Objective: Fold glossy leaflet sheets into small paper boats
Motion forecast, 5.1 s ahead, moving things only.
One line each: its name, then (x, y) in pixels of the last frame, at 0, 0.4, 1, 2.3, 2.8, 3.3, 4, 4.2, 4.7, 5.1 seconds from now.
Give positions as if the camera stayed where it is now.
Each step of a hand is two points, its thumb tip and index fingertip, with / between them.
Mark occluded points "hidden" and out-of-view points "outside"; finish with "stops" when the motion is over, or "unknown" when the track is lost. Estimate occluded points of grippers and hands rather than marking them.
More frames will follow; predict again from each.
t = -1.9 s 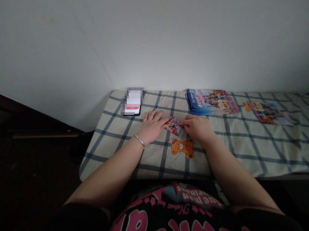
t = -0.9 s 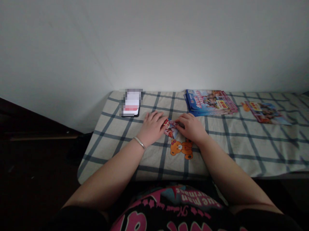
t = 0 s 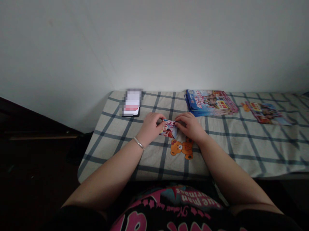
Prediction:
folded glossy leaflet: (169, 128) (172, 119) (172, 121) (171, 129) (173, 127) (172, 126) (170, 126) (170, 123) stops
left hand: (164, 122)/(164, 121) (163, 119)/(164, 120) (163, 118)/(164, 118) (166, 124)/(168, 121) (169, 134)/(171, 126) (168, 132)/(169, 125) (167, 134)/(169, 122) (167, 134)/(168, 123) (165, 126)/(165, 126) (164, 127)/(164, 127)
right hand: (175, 124)/(174, 124) (180, 119)/(178, 119) (180, 121)/(176, 123) (175, 123)/(173, 123) (178, 121)/(177, 121) (177, 125)/(175, 123) (174, 132)/(171, 127) (173, 130)/(170, 128) (179, 127)/(177, 127) (182, 126)/(182, 128)

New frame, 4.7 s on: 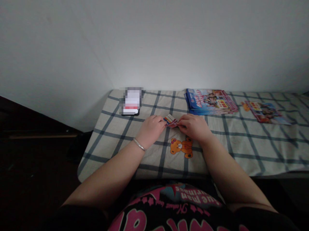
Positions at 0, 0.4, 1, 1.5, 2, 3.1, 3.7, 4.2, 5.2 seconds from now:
left hand: (165, 125)/(165, 125) (164, 126)/(163, 126) (165, 127)/(165, 126) (161, 125)/(158, 127) (164, 128)/(161, 128) (163, 124)/(169, 119) (167, 125)/(168, 119) (168, 125)/(168, 118) (170, 122)/(167, 121)
right hand: (178, 126)/(177, 126) (181, 125)/(182, 127) (173, 127)/(174, 126) (175, 125)/(174, 125) (174, 125)/(174, 127) (174, 121)/(175, 122) stops

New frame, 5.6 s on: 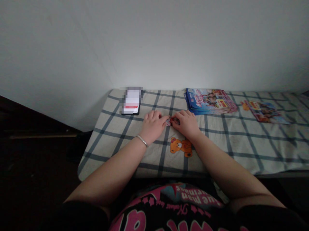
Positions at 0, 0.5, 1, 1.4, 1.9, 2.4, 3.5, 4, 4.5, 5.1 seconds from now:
folded glossy leaflet: (170, 121) (170, 122) (171, 119) (171, 119) (169, 117) (169, 117) (168, 117) (166, 117) (168, 118) (168, 120)
left hand: (166, 123)/(168, 118) (161, 124)/(169, 118) (167, 126)/(172, 124) (167, 127)/(174, 124) (165, 126)/(170, 120) (166, 126)/(171, 120) (165, 126)/(167, 123) (159, 123)/(156, 126) (162, 125)/(166, 118) (163, 123)/(166, 120)

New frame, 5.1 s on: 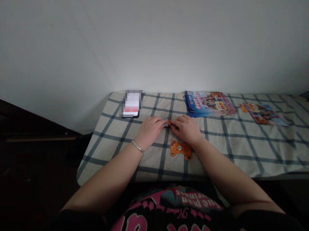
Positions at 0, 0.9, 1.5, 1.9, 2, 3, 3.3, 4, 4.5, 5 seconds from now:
folded glossy leaflet: (168, 123) (165, 123) (166, 124) (167, 123) (168, 124) (169, 128) (170, 129) (168, 128) stops
left hand: (162, 126)/(166, 122) (166, 124)/(166, 119) (165, 123)/(167, 118) (165, 124)/(167, 120) (165, 125)/(168, 120) (165, 133)/(170, 130) (165, 133)/(170, 131) (164, 129)/(167, 125) (165, 129)/(167, 125) (165, 129)/(168, 128)

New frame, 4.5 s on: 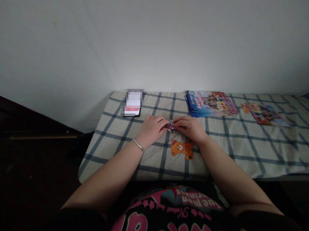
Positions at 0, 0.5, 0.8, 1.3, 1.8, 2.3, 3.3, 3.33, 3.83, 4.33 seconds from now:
left hand: (166, 128)/(168, 124) (166, 128)/(169, 127) (167, 129)/(169, 128) (168, 128)/(169, 124) (169, 128)/(168, 126) (168, 127)/(167, 122) (170, 125)/(168, 130) stops

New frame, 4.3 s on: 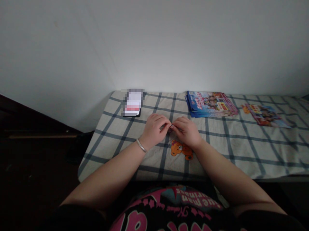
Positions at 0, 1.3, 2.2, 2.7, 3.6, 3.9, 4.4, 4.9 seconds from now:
right hand: (171, 127)/(172, 131) (171, 126)/(175, 129) (173, 127)/(171, 129) (172, 126)/(171, 125) (173, 124)/(172, 126) (174, 123)/(175, 126) stops

